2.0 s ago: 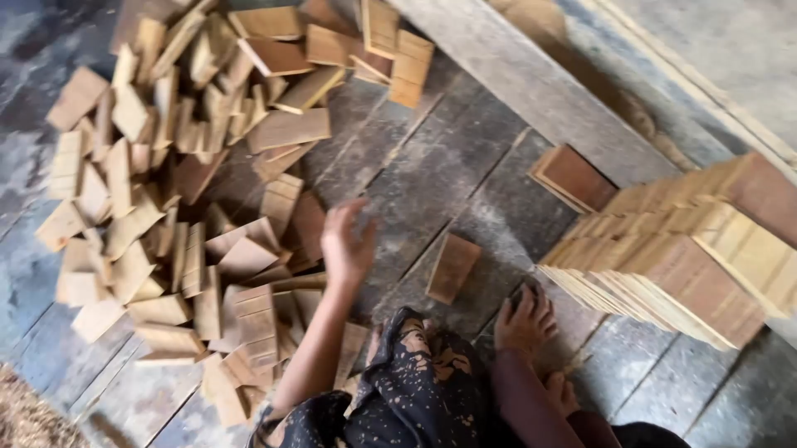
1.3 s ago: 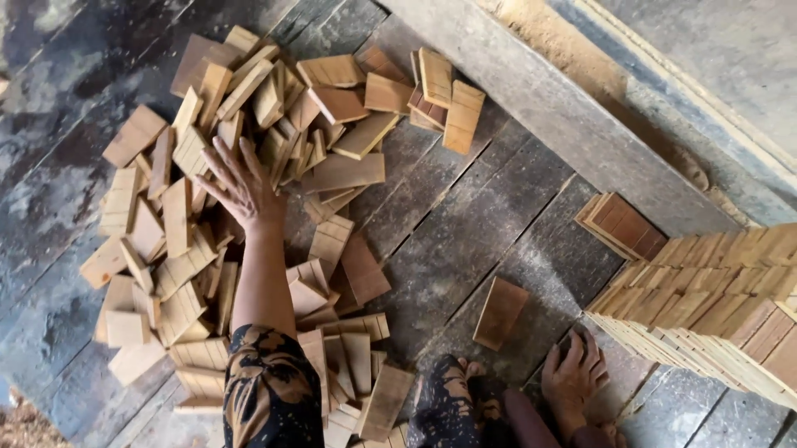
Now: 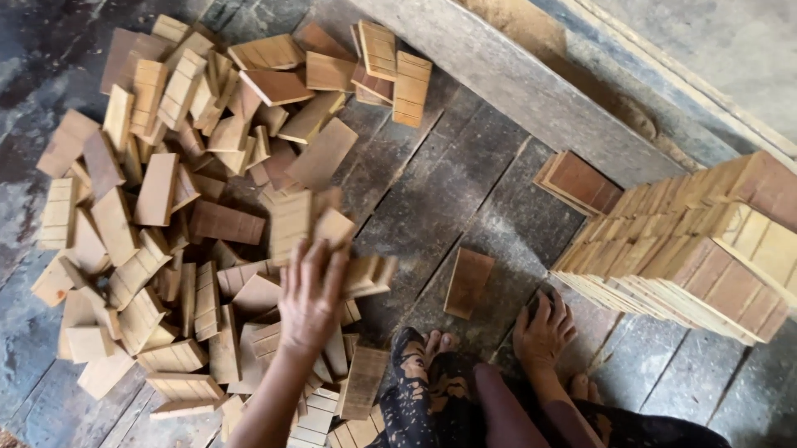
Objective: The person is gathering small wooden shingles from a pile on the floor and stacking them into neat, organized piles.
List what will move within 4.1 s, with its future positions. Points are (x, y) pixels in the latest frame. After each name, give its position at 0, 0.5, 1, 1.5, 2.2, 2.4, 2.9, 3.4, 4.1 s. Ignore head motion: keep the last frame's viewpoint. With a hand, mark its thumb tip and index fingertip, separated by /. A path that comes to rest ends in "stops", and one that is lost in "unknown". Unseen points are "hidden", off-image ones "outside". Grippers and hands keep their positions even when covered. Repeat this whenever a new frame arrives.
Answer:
bundle of tan wooden shingles: (326, 243) (406, 255) (411, 254) (412, 262) (423, 250) (446, 250) (471, 257) (435, 258) (442, 252)
left hand: (338, 266)/(343, 245) (397, 284)/(391, 264) (388, 259)/(358, 231) (398, 294)/(378, 262) (420, 296)/(414, 265) (395, 275)/(399, 264) (386, 234)/(396, 234) (411, 270)/(425, 262) (396, 290)/(386, 257)
right hand: (527, 307)/(541, 294) (503, 278)/(511, 266) (443, 259)/(452, 260) (418, 257)/(436, 244) (411, 270)/(431, 245) (431, 262)/(453, 234) (451, 263)/(478, 237) (412, 272)/(453, 236) (419, 262)/(464, 237)

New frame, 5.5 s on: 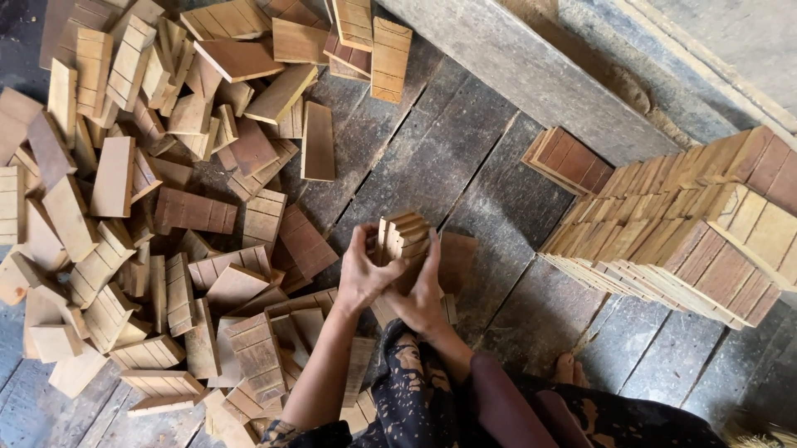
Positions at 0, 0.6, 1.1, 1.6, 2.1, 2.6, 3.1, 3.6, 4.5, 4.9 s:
bundle of tan wooden shingles: (402, 236) (410, 228) (416, 234) (409, 219) (417, 217) (467, 216) (585, 163) (577, 159) (588, 149) (588, 149)
dark brown wooden shingle: (457, 261) (457, 261) (457, 261) (457, 261) (457, 261) (457, 261) (457, 261) (457, 261) (458, 252) (453, 243)
pale wooden shingle: (392, 297) (392, 297) (392, 297) (392, 297) (392, 297) (392, 297) (392, 297) (392, 297) (385, 283) (379, 264)
left hand: (408, 266)/(382, 229) (407, 258)/(407, 195) (411, 257)/(406, 212) (405, 247)/(386, 190) (399, 244)/(388, 204) (457, 233)/(438, 194) (438, 229)/(414, 188) (409, 256)/(390, 220) (372, 285)/(354, 266) (394, 289)/(368, 253)
right hand: (372, 281)/(428, 218) (408, 245)/(425, 199) (420, 247)/(422, 201) (427, 240)/(413, 200) (429, 234)/(466, 187) (460, 233)/(464, 216) (590, 166)/(569, 178) (583, 169)/(572, 175) (433, 264)/(474, 237) (439, 259)/(466, 225)

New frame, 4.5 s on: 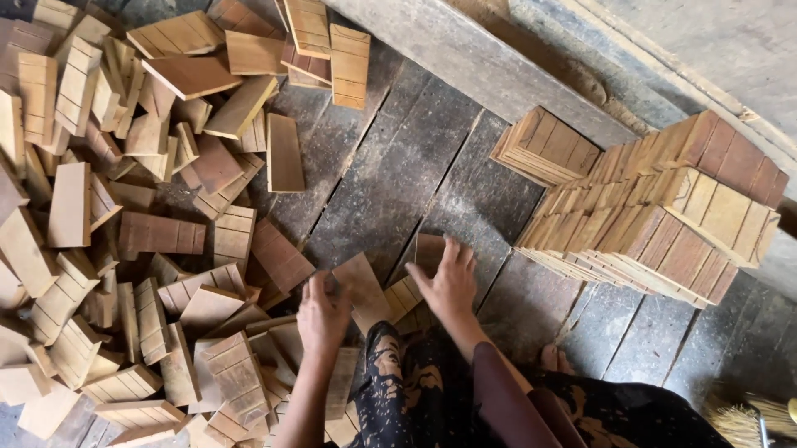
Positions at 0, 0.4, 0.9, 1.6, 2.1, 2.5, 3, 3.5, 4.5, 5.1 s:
bundle of brown and tan wooden shingles: hidden hidden (380, 268) (376, 302) (405, 258) (391, 280) (380, 284) (417, 254) (370, 262) (383, 266)
dark brown wooden shingle: (431, 254) (426, 245) (386, 267) hidden hidden hidden hidden hidden hidden hidden
reddish brown wooden shingle: (281, 256) (281, 256) (281, 256) (281, 256) (281, 256) (281, 256) (265, 240) (361, 260) hidden hidden
pale wooden shingle: (361, 290) (354, 271) (356, 263) hidden hidden hidden hidden hidden hidden hidden
left hand: (350, 293)/(330, 275) (372, 295)/(343, 261) (348, 261)/(359, 237) (344, 297)/(341, 283) (383, 330)/(360, 307) (367, 279)/(365, 269) (309, 275)/(277, 243) (326, 269)/(318, 233) (391, 286)/(358, 252) (394, 289)/(370, 236)
right hand: (410, 267)/(449, 236) (416, 261)/(440, 225) (396, 260)/(394, 248) (402, 316)/(377, 279) (404, 281)/(417, 241) (401, 310)/(401, 262) (393, 308)/(387, 257) (423, 280)/(434, 227) (388, 282)/(390, 238) (375, 274)/(389, 219)

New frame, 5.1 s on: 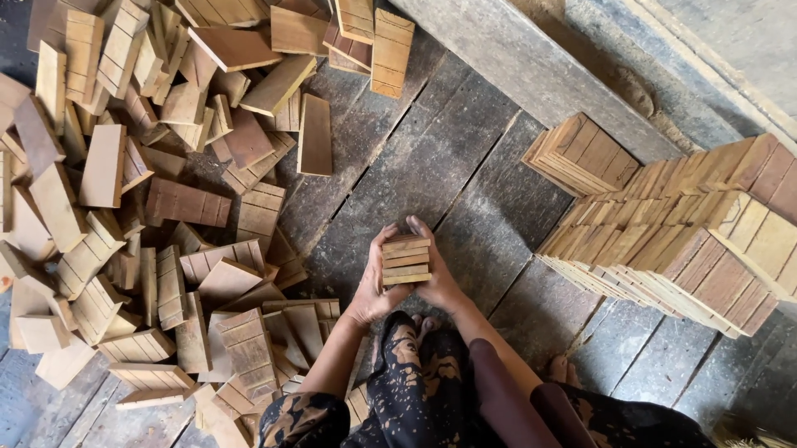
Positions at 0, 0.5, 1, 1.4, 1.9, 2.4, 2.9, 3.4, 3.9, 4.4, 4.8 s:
bundle of brown and tan wooden shingles: (406, 261) (408, 262) (415, 249) (425, 250) (529, 208) (620, 152) (632, 151) (624, 151) stops
left hand: (415, 285)/(396, 230) (409, 281)/(395, 225) (406, 272)/(400, 223) (405, 269)/(399, 228) (516, 217)/(501, 176) (617, 149)/(579, 121) (610, 130)/(597, 138) (496, 221)/(485, 189) (195, 145)/(179, 167) (184, 101)/(193, 136) (210, 125)/(186, 124)
right hand: (396, 268)/(415, 215) (404, 280)/(409, 233) (433, 267)/(432, 234) (443, 267)/(463, 233) (474, 272)/(487, 255) stops

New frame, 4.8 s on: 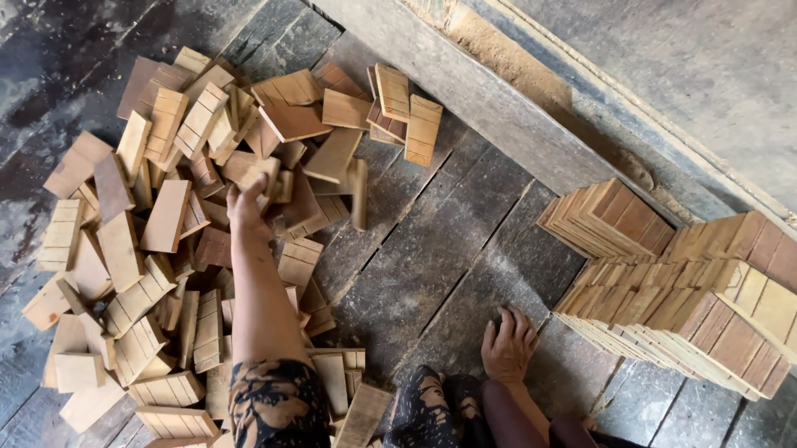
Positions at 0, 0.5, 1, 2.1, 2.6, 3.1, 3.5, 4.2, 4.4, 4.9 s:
bundle of grooved wooden shingles: (264, 180) (401, 269) (421, 292) (459, 290) (415, 350) (451, 303) (429, 287) (454, 291) (424, 289) (426, 316)
left hand: (264, 184)/(240, 182) (416, 292)/(398, 242) (391, 301)/(387, 273) (419, 334)/(423, 318) (400, 303)/(417, 335) (415, 322)/(416, 305) (394, 313)/(398, 279) (427, 320)/(420, 273) (454, 328)/(430, 273) (444, 345)/(424, 277)
right hand: (493, 323)/(502, 310) (492, 321)/(501, 311) (445, 344)/(433, 300) (439, 321)/(469, 278) (428, 369)/(417, 321) (428, 316)/(464, 292) (420, 323)/(454, 284) (426, 316)/(466, 280) (414, 330)/(449, 281) (420, 338)/(434, 290)

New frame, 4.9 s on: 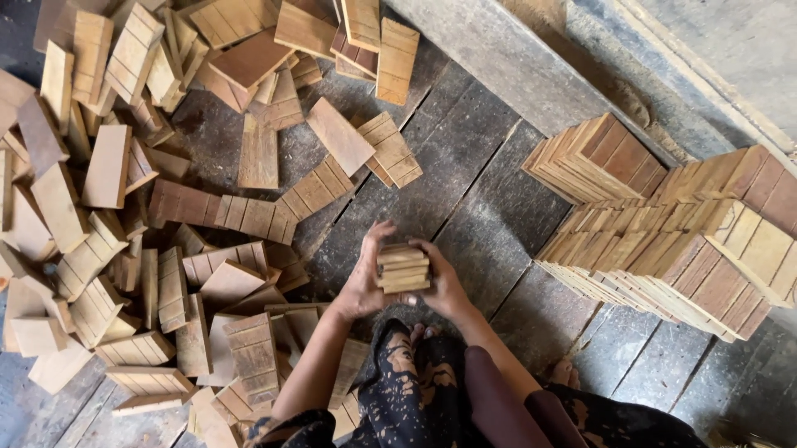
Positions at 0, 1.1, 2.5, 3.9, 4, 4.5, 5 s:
bundle of grooved wooden shingles: (403, 269) (436, 254) (667, 155) (649, 159) stops
bunch of loose wooden shingles: (249, 371) (249, 371) hidden (258, 352) (264, 336) (337, 261) (340, 261)
left hand: (420, 299)/(399, 228) (441, 285)/(427, 250) (639, 123)/(609, 131) (238, 395)/(203, 406) (250, 384)/(208, 393) (323, 293)/(270, 284) (360, 433)/(325, 383)
right hand: (396, 291)/(411, 242) (435, 293)/(461, 242) (492, 295)/(501, 278) (478, 302)/(487, 288) (475, 302)/(483, 287) (475, 308)/(486, 291) (475, 309)/(488, 289)

